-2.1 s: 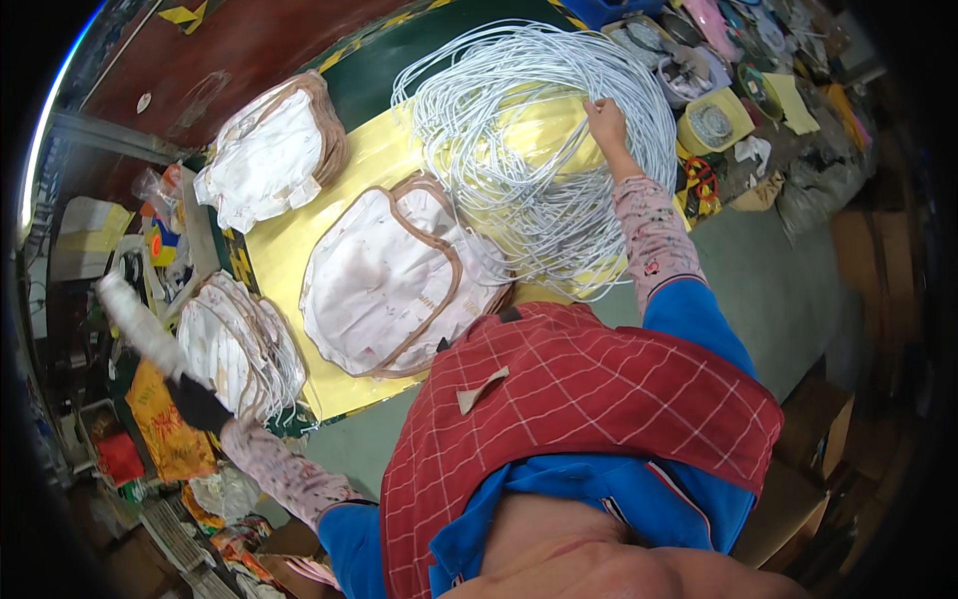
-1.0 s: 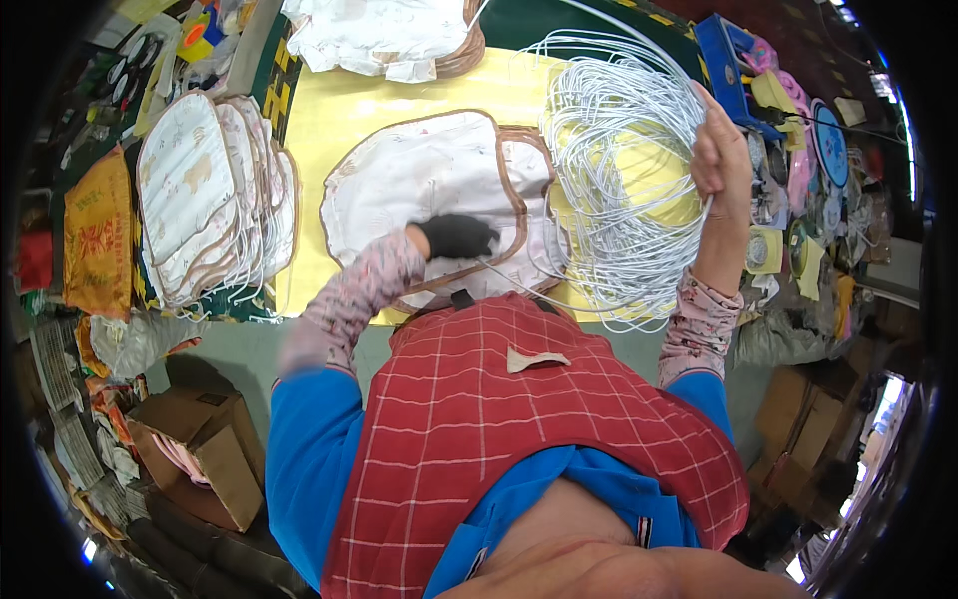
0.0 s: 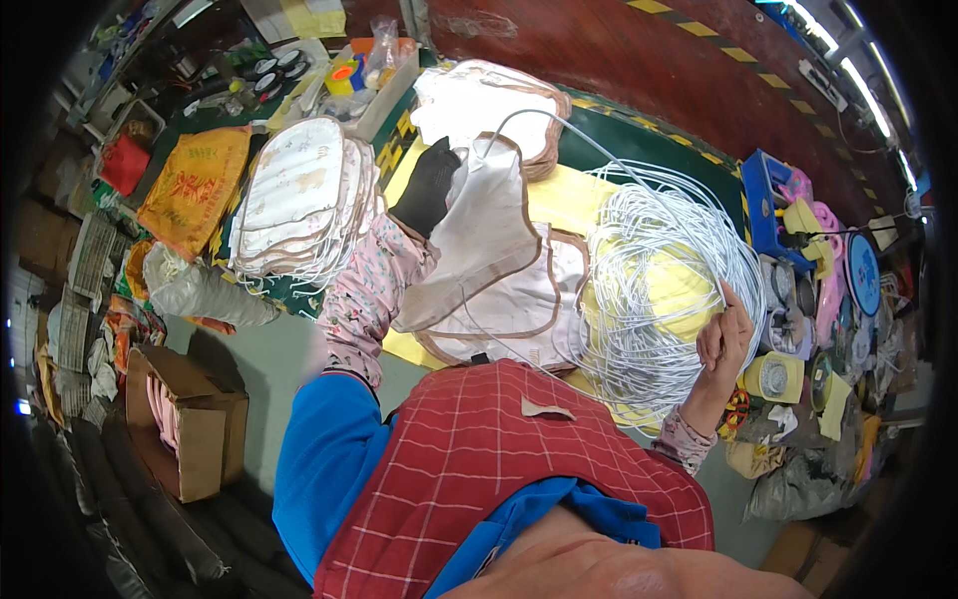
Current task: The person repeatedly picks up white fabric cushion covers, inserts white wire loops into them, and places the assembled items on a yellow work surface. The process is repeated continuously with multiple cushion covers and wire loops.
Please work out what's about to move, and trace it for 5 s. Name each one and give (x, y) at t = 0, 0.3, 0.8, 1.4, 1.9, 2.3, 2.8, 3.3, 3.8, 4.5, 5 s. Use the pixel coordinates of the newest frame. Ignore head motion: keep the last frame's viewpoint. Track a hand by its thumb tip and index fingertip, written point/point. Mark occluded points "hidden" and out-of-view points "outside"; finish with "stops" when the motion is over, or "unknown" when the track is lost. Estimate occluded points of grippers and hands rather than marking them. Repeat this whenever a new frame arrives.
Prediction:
white brown-trimmed cushion cover: (476, 237) (461, 236) (490, 169) (534, 251) (511, 246) (490, 261) (495, 217) (248, 153) (295, 195) stops
white brown-trimmed cushion cover: (506, 304) (506, 304) (506, 304) (506, 304) (506, 304) (506, 304) (506, 304) (506, 304) (506, 304) (495, 273) (502, 273)
white wire loop: (721, 292) (717, 291) (714, 235) (692, 295) (628, 272) (622, 234) (585, 127) hidden hidden hidden hidden
white wire loop: hidden hidden hidden hidden hidden hidden hidden (715, 277) (662, 190) (682, 257) (689, 284)
left hand: (454, 168)/(459, 151) (441, 165)/(446, 146) (493, 130)/(499, 109) (450, 168)/(452, 154) (443, 177)/(466, 164) (401, 241)/(411, 224) (390, 252)/(384, 239) (262, 197)/(247, 185) (611, 325)/(620, 288) (515, 228)/(520, 221) (516, 223)/(518, 220)
right hand: (733, 310)/(717, 284) (730, 309)/(712, 283) (702, 289)/(689, 232) (652, 301)/(644, 262) (618, 311)/(600, 264) (605, 266)/(609, 253) (632, 285)/(598, 293) (707, 282)/(716, 284) (666, 193)/(654, 181) (679, 269)/(680, 240) (690, 290)/(685, 265)

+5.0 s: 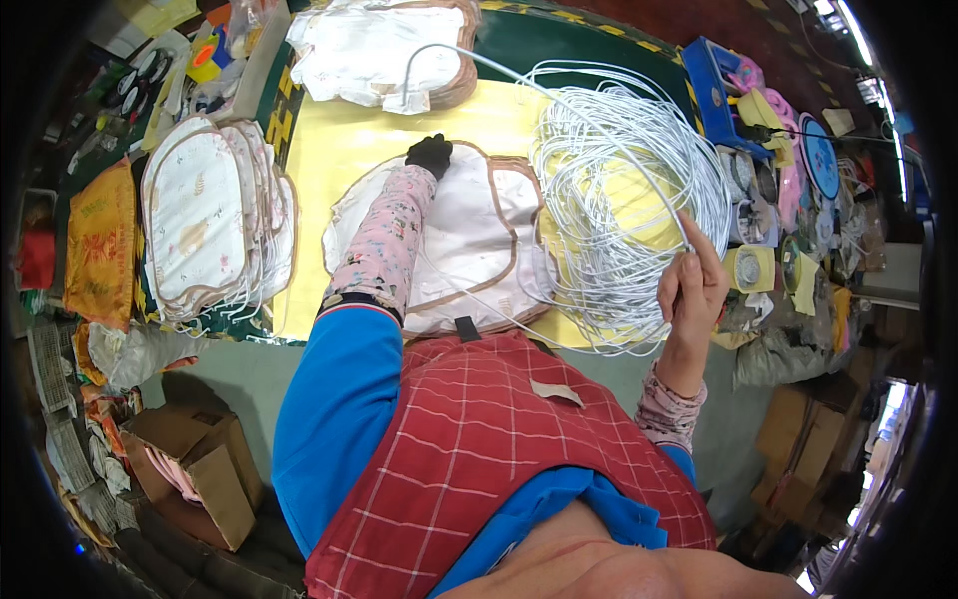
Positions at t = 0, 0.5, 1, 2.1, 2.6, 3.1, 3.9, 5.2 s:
white brown-trimmed cushion cover: (445, 225) (426, 212) (367, 211) (570, 376) (545, 301) (507, 275) (108, 177) (187, 215)
white wire loop: (687, 244) (725, 266) (721, 231) (783, 332) (615, 245) (758, 287) hidden hidden
left hand: (444, 157)/(445, 153) (415, 98)/(405, 77) (313, 141)/(300, 117) (386, 194)/(366, 145) (499, 199)/(484, 158) (329, 233)/(317, 177) (137, 285)/(122, 270) (518, 302)/(530, 284)
right hand: (690, 255)/(678, 217) (729, 287)/(720, 251) (731, 257)/(711, 218) (730, 306)/(717, 262) (629, 270)/(608, 242) (692, 243)/(681, 197) (637, 201)/(629, 192) (729, 222)/(716, 174)

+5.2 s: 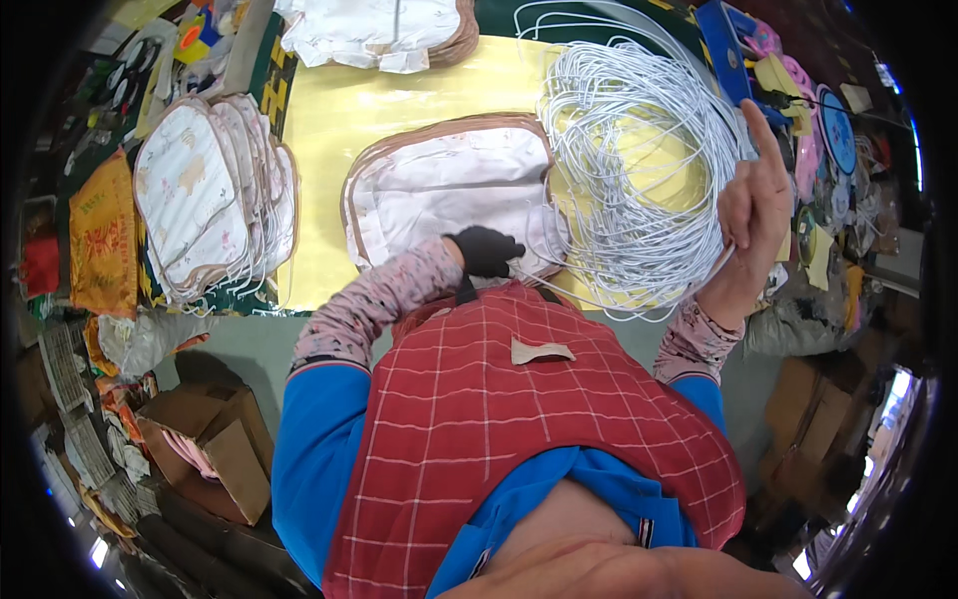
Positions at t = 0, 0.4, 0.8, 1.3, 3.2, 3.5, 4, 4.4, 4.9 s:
white brown-trimmed cushion cover: (446, 192) (476, 206) (447, 170) (413, 177) (414, 39) (213, 81) (191, 176) stops
white wire loop: (748, 150) (713, 233) (757, 235) (756, 229) outside hidden hidden hidden hidden
white wire loop: hidden hidden hidden hidden hidden hidden (680, 82) (680, 82) (723, 208)
left hand: (525, 261)/(537, 242) (500, 137)/(502, 130) (411, 99)/(409, 74) (326, 146)/(318, 129) (243, 175)/(241, 157) (173, 223)/(152, 226) (403, 173)/(396, 137) (522, 214)/(522, 195) (500, 150)/(505, 141)
right hand: (751, 181)/(735, 128) (724, 252)/(714, 210) (766, 258)/(751, 220) (768, 253)/(752, 223) (644, 128)/(597, 158) (631, 126)/(624, 119) (666, 84)/(664, 73) (685, 86)/(659, 65) (719, 226)/(719, 193)

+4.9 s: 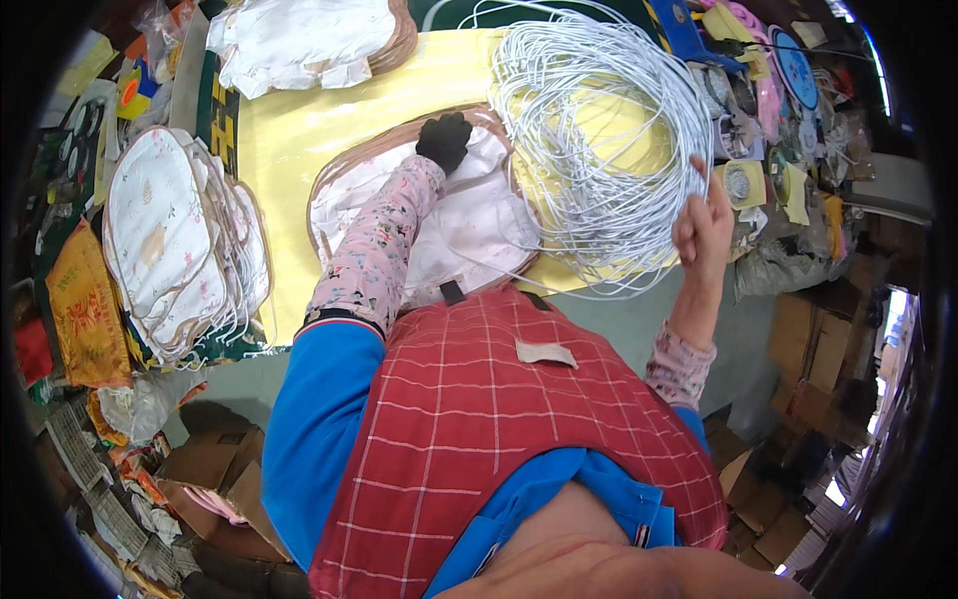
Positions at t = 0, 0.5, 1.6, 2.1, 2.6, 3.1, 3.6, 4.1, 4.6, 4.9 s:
white brown-trimmed cushion cover: (457, 210) (422, 187) (494, 213) (497, 118) (433, 176) (138, 155) (153, 276) stops
white brown-trimmed cushion cover: hidden hidden (435, 226) (435, 226) (435, 226) (435, 226) (435, 226) (435, 226) (435, 226) (450, 205)
white wire loop: (699, 172) (733, 206) (614, 167) (751, 216) (629, 91) hidden hidden hidden hidden hidden
white wire loop: hidden hidden hidden hidden hidden hidden (677, 107) outside (666, 122) (703, 190)
left hand: (461, 145)/(464, 134) (370, 100)/(377, 88) (459, 154)/(444, 124) (336, 146)/(309, 92) (312, 244)/(307, 211) (134, 334)/(124, 333) (281, 245)/(252, 223) (529, 122)/(520, 96) (472, 199)/(480, 184) (459, 128)/(456, 119)
right hand: (698, 191)/(692, 157) (737, 224)/(723, 188) (620, 181)/(594, 151) (682, 191)/(659, 167) (646, 102)/(615, 124) (623, 109)/(618, 104) (666, 97)/(667, 95) outside (690, 134)/(672, 108) (710, 206)/(696, 173)

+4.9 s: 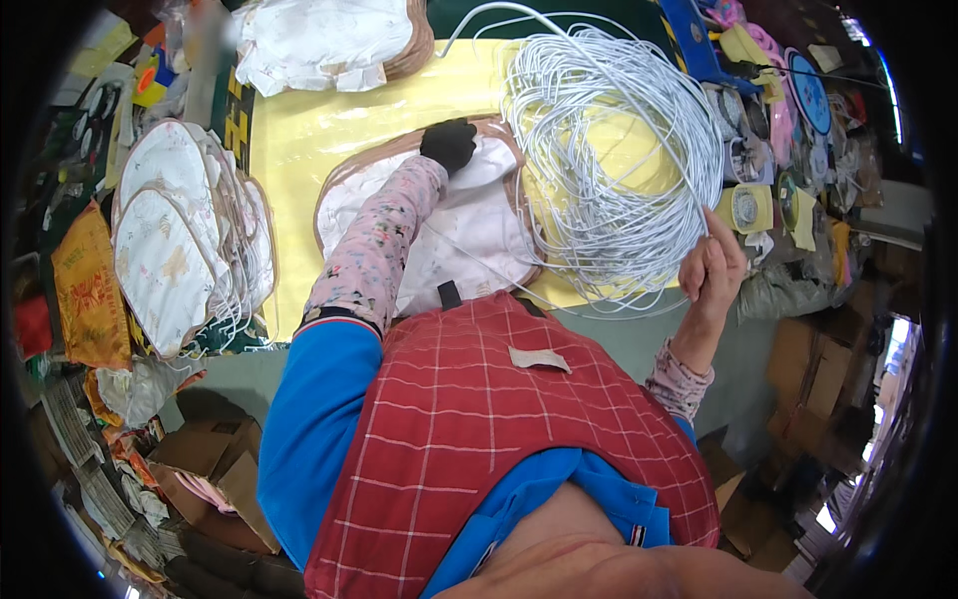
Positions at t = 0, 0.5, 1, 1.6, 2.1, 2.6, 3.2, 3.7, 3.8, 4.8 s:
white brown-trimmed cushion cover: (457, 217) (419, 190) (469, 260) (467, 213) (475, 208) (412, 132) (95, 234) (158, 270) stops
white brown-trimmed cushion cover: hidden hidden (440, 250) (440, 250) (440, 250) (440, 250) (440, 250) (440, 250) (440, 250) (411, 188)
white wire loop: (707, 222) (725, 232) (661, 204) (751, 267) (587, 178) (623, 76) hidden hidden hidden hidden
white wire loop: hidden hidden hidden hidden hidden hidden hidden (598, 65) (614, 82) (742, 222)
left hand: (470, 140)/(468, 131) (349, 108)/(347, 87) (488, 210)/(508, 169) (439, 207)/(418, 144) (484, 185)/(465, 122) (287, 218)/(291, 189) (120, 305)/(98, 306) (544, 190)/(530, 146) (525, 223)/(519, 208) (364, 99)/(368, 90)
right hand: (711, 238)/(700, 204) (734, 251)/(720, 221) (674, 231)/(650, 195) (675, 251)/(664, 225) (588, 217)/(572, 184) (625, 135)/(607, 133) (650, 128)/(645, 128) (596, 64)/(578, 53) (634, 98)/(604, 92) (754, 247)/(731, 207)

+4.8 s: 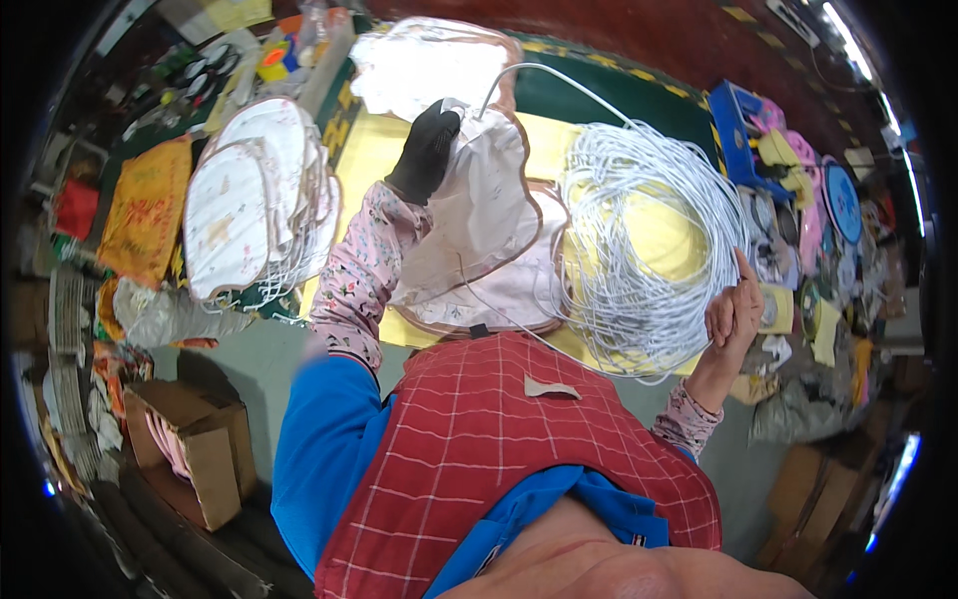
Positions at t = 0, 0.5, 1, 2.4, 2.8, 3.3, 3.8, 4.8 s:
white brown-trimmed cushion cover: (472, 210) (413, 161) (537, 162) (266, 100) (257, 181) stops
white brown-trimmed cushion cover: (509, 292) (509, 292) (509, 292) (509, 292) (509, 292) (509, 292) (509, 292) (452, 194)
white wire loop: (738, 262) (664, 207) (739, 246) hidden hidden hidden hidden hidden
white wire loop: hidden hidden hidden hidden (712, 243) (700, 185) (714, 228) (742, 248)
left hand: (456, 127)/(460, 121) (617, 205)/(632, 195) (458, 154)/(444, 116) (202, 219)/(188, 216) (334, 201)/(318, 173) (559, 264)/(569, 252) (527, 223)/(534, 209) (414, 118)/(417, 100)
right hand: (748, 282)/(729, 252) (655, 228)/(630, 177) (660, 225)/(652, 211) (684, 244)/(684, 239) (716, 245)/(711, 239) (714, 182)/(692, 169) (714, 226)/(710, 216) (742, 268)/(732, 238)

